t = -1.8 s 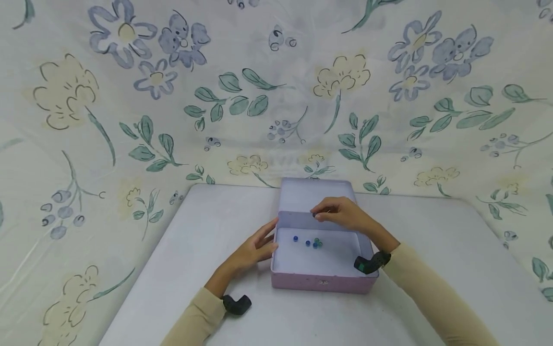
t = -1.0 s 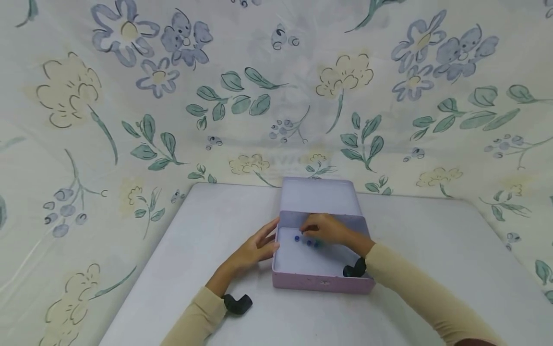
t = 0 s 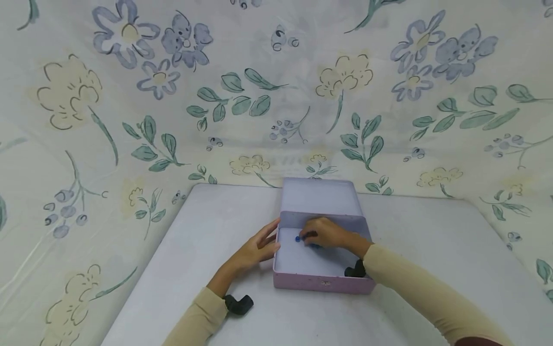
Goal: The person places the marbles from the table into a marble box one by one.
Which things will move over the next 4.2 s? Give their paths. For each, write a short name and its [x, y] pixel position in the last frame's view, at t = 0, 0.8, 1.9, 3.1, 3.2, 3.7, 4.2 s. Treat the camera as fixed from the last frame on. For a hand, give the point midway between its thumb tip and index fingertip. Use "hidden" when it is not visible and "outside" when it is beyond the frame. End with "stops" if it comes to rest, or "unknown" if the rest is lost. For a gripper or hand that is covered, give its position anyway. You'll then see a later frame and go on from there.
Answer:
light blue marble: hidden [399, 270] [398, 269] [399, 245] [393, 237] [354, 213] [318, 217]
right hand: [288, 239] [360, 225] [381, 266] [382, 243] [377, 237] [339, 214] [304, 218]

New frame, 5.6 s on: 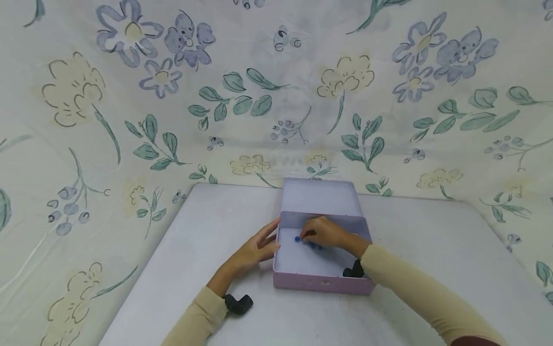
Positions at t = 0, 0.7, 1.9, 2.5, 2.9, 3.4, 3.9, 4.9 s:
brown marble: [393, 259] [393, 259] [393, 259] [392, 259] [396, 251] [386, 229] [338, 217] [313, 232]
right hand: [288, 239] [289, 232] [377, 250] [375, 256] [380, 249] [370, 228] [324, 215] [299, 233]

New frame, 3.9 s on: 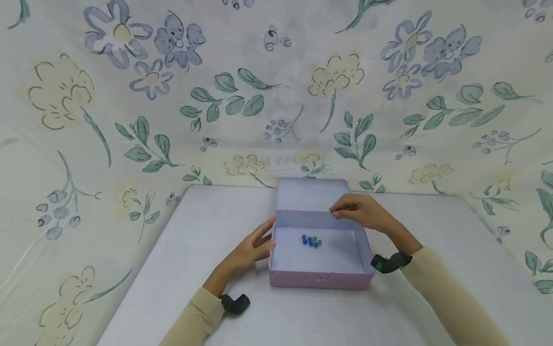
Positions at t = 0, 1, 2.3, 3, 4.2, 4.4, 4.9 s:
brown marble: [332, 213] [308, 230] [312, 235] stops
green marble: [386, 260] [386, 260] [386, 260] [386, 260] [385, 258] [386, 252] [377, 230]
right hand: [318, 213] [294, 231] [297, 230] [363, 232] [371, 256] [370, 252] [361, 232]

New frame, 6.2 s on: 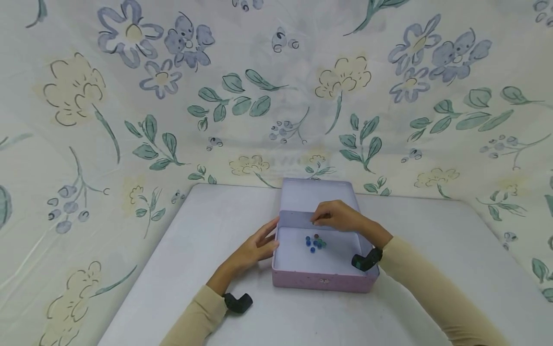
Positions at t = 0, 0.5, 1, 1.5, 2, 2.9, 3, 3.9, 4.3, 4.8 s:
green marble: [314, 223] [308, 229] [309, 234] stops
yellow marble: [383, 260] [383, 260] [383, 260] [383, 260] [383, 260] [383, 260] [383, 260] [381, 261] [379, 258] [375, 232]
right hand: [299, 222] [293, 228] [295, 234] [295, 236] [295, 234] [349, 216] [356, 221] [364, 258] [365, 257] [360, 234]

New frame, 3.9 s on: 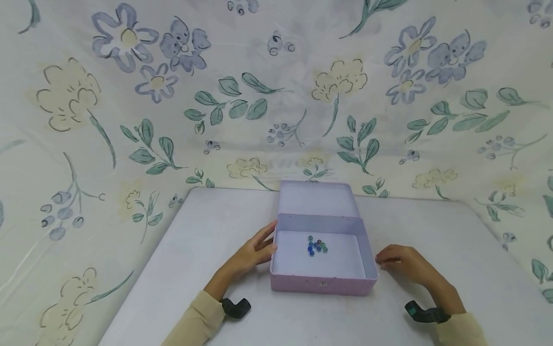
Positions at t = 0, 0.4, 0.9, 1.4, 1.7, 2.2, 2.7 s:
yellow marble: [380, 263] [378, 261] [374, 235] [332, 214] [314, 219] [303, 237] [304, 243]
right hand: [363, 261] [364, 260] [359, 236] [320, 217] [301, 221] [290, 236] [290, 242]

